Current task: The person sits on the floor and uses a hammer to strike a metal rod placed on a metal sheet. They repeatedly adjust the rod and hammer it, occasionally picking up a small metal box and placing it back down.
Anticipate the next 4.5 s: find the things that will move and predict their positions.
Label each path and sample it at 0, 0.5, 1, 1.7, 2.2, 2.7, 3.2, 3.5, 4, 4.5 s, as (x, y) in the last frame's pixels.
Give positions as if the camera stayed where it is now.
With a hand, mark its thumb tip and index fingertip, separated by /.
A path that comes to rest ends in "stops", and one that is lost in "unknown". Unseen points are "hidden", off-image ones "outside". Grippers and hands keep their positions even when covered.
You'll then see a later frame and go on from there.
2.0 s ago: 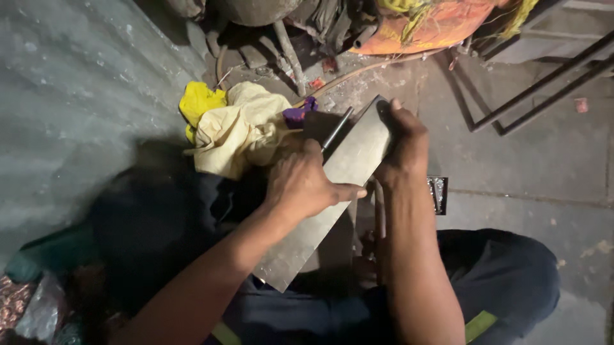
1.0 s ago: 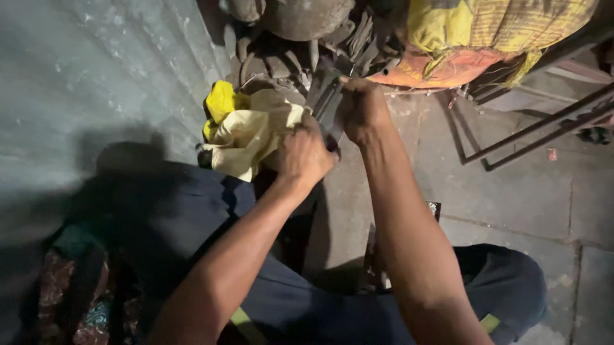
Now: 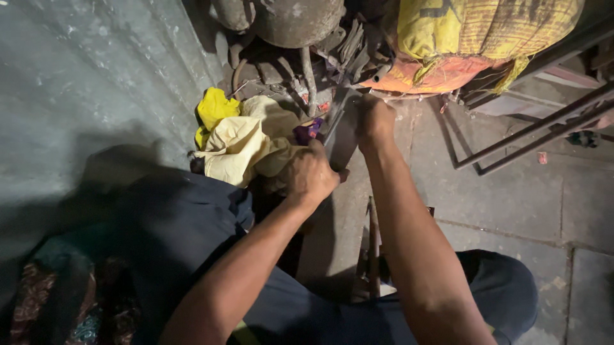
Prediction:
folded sheet-metal tray: (334, 153) (337, 158) (322, 193) (320, 198) (315, 197) (313, 190) (316, 194) (319, 198) (326, 199) (328, 192)
thin steel punch rod: (333, 127) (339, 132) (329, 95) (319, 109) (316, 114) (302, 122) (305, 123) (312, 119) (315, 126) (317, 122)
ball-peen hammer with wooden handle: (373, 244) (373, 244) (373, 244) (373, 244) (373, 244) (370, 238) (392, 215) (402, 180) (373, 170) (417, 134)
left hand: (340, 170)/(315, 150) (354, 169)/(323, 148) (348, 124)/(332, 112) (333, 131)/(321, 129) (335, 143)/(315, 134) (329, 148)/(312, 143) (334, 147)/(309, 135) (338, 149)/(315, 131) (342, 151)/(319, 143) (341, 148)/(313, 135)
right hand: (363, 98)/(362, 104) (372, 102)/(367, 107) (353, 122)/(341, 124) (343, 160)/(345, 158) (337, 166)/(355, 164) (369, 215)/(381, 216) (383, 214)/(385, 213) (394, 190)/(399, 182) (367, 184)/(380, 168) (394, 164)/(402, 158)

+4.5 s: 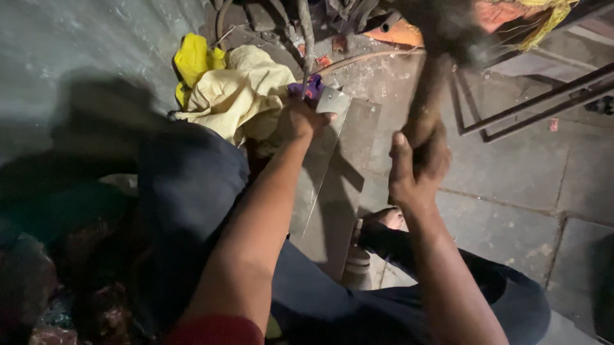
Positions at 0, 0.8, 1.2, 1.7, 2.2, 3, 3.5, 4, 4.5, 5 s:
folded sheet-metal tray: (316, 165) (313, 162) (299, 164) (314, 129) (433, 68) (334, 149) (305, 131) (312, 171) (309, 169) (312, 166)
thin steel punch rod: (305, 84) (305, 78) (297, 71) outside outside (282, 45) (291, 99) (312, 133) (313, 120) (313, 122)
ball-peen hammer with wooden handle: (425, 110) (421, 157) (380, 221) (395, 267) (395, 267) (395, 267) (395, 267) (367, 237) (464, 210) (404, 198)
left hand: (332, 116)/(300, 99) (334, 124)/(305, 100) (315, 118)/(295, 101) (306, 70)/(264, 45) (311, 114)/(250, 48) (305, 121)/(271, 81) (305, 143)/(279, 118) (318, 170)/(289, 137) (321, 159)/(297, 136) (322, 159)/(296, 137)
right hand: (391, 142)/(402, 134) (406, 162)/(405, 169) (370, 218)/(375, 221) (379, 164)/(386, 155) (409, 66)/(428, 38) (311, 111)/(300, 80) (377, 162)/(389, 152) (339, 208)/(339, 208) (422, 178)/(426, 161) (366, 180)/(374, 149)

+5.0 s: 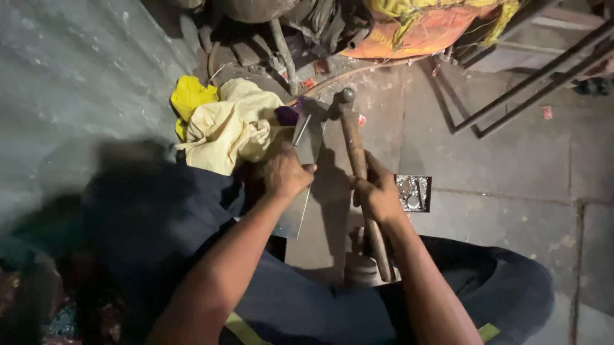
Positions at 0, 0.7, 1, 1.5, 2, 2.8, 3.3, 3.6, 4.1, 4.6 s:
thin steel punch rod: (300, 132) (297, 128) (283, 88) (282, 84) (271, 92) (283, 81) (306, 94) (306, 90) (308, 88) (300, 100)
ball-peen hammer with wooden handle: (362, 177) (351, 175) (359, 172) (365, 170) (365, 171) (392, 158) (386, 131) (388, 117) (381, 104) (393, 187)
left hand: (313, 165)/(287, 148) (304, 147)/(285, 140) (290, 86)/(296, 93) (297, 89)/(298, 91) (286, 93)/(289, 96) (297, 89)/(296, 89) (305, 101)/(305, 95) (306, 99)/(304, 95) (308, 101)/(306, 96) (302, 110)/(301, 102)
right hand: (353, 177)/(358, 147) (343, 179)/(348, 151) (351, 179)/(348, 157) (360, 177)/(350, 160) (359, 174)/(352, 161) (387, 166)/(385, 147) (377, 164)/(390, 122) (377, 160)/(388, 115) (374, 159)/(386, 114) (377, 192)/(383, 181)

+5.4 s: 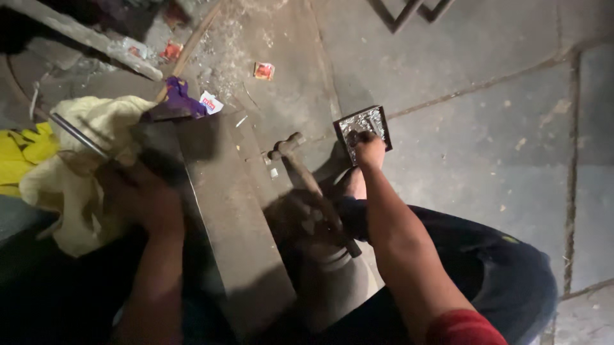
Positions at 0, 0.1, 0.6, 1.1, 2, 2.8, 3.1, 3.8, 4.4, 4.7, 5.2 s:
folded sheet-metal tray: (178, 182) (177, 175) (177, 209) (193, 272) (177, 259) (180, 281) (169, 298) (168, 317) (192, 293) (199, 273) (200, 265)
thin steel punch rod: (83, 137) (81, 135) (93, 141) (157, 165) (150, 193) (153, 202) (136, 195) (131, 192) (165, 171) (177, 155) hidden
left hand: (128, 158)/(108, 155) (126, 154)/(109, 154) (149, 139)/(143, 145) (217, 186)/(165, 181) (206, 221)/(166, 229) (206, 226)/(169, 236) (201, 215)/(161, 225) (197, 219)/(128, 213) (214, 207)/(172, 199) (198, 172)/(185, 176) (189, 178)/(170, 185)
right hand: (358, 139)/(358, 133) (354, 133)/(355, 128) (352, 129)/(354, 129) (258, 126)/(253, 121) (182, 149)/(164, 140) (182, 158)/(162, 155) (182, 156)/(158, 153) (136, 148)/(145, 112) (165, 157)/(168, 122) (173, 148)/(172, 120) (307, 204)/(320, 187)

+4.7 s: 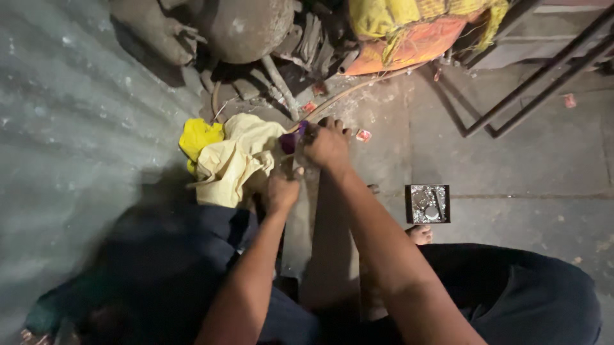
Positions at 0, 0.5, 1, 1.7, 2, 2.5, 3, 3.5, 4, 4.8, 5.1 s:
folded sheet-metal tray: (299, 206) (298, 207) (301, 200) (308, 198) (305, 187) (304, 199) (268, 175) (261, 119) (361, 139) (346, 185) (330, 180)
thin steel punch rod: (296, 153) hidden hidden hidden hidden hidden (262, 129) (229, 48) (289, 45) (406, 267) (379, 274)
ball-peen hammer with wooden handle: (372, 192) (378, 234) (402, 180) (367, 163) (345, 163) (393, 197) (385, 244) (390, 250) (390, 250) hidden hidden
left hand: (304, 167)/(292, 172) (299, 167)/(282, 173) (300, 164)/(287, 169) (302, 162)/(287, 165) (302, 159)/(291, 153) (312, 168)/(283, 156) (289, 162)/(255, 148) (260, 100)/(226, 85) (311, 123)/(296, 80) (367, 239)/(383, 231) (354, 239)/(363, 228)
right hand: (302, 140)/(308, 125) (365, 241)/(379, 234) (394, 188)/(398, 188) (353, 190)/(365, 175) (345, 191)/(357, 176) (387, 195)/(389, 200) (376, 215)/(387, 209) (370, 194)/(377, 184) (406, 177)/(386, 166) (374, 205)/(366, 197) (381, 229)/(391, 223)

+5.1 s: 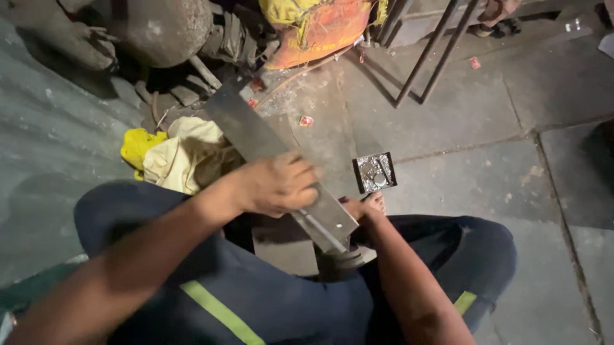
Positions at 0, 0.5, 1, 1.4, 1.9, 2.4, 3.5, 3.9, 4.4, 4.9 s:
folded sheet-metal tray: (280, 161) (274, 152) (311, 177) (312, 175) (372, 153) (299, 180) (290, 171) stops
thin steel punch rod: (321, 230) (288, 227) (318, 258) (329, 262) (325, 204) (252, 92) hidden hidden hidden (206, 82)
left hand: (294, 203)/(299, 191) (298, 188)/(293, 176) (332, 226)/(331, 213) (341, 227)/(334, 220) (304, 195)/(312, 193) (243, 115)/(243, 118) (232, 210)/(232, 206) (232, 213)/(233, 209) (238, 203)/(243, 203) (234, 111)/(247, 110)
right hand: (343, 204)/(353, 198) (370, 197)/(377, 196) (314, 165)/(334, 119) (306, 183)/(333, 115) (376, 141)/(407, 109) (280, 168)/(312, 131) (277, 175)/(304, 137) stops

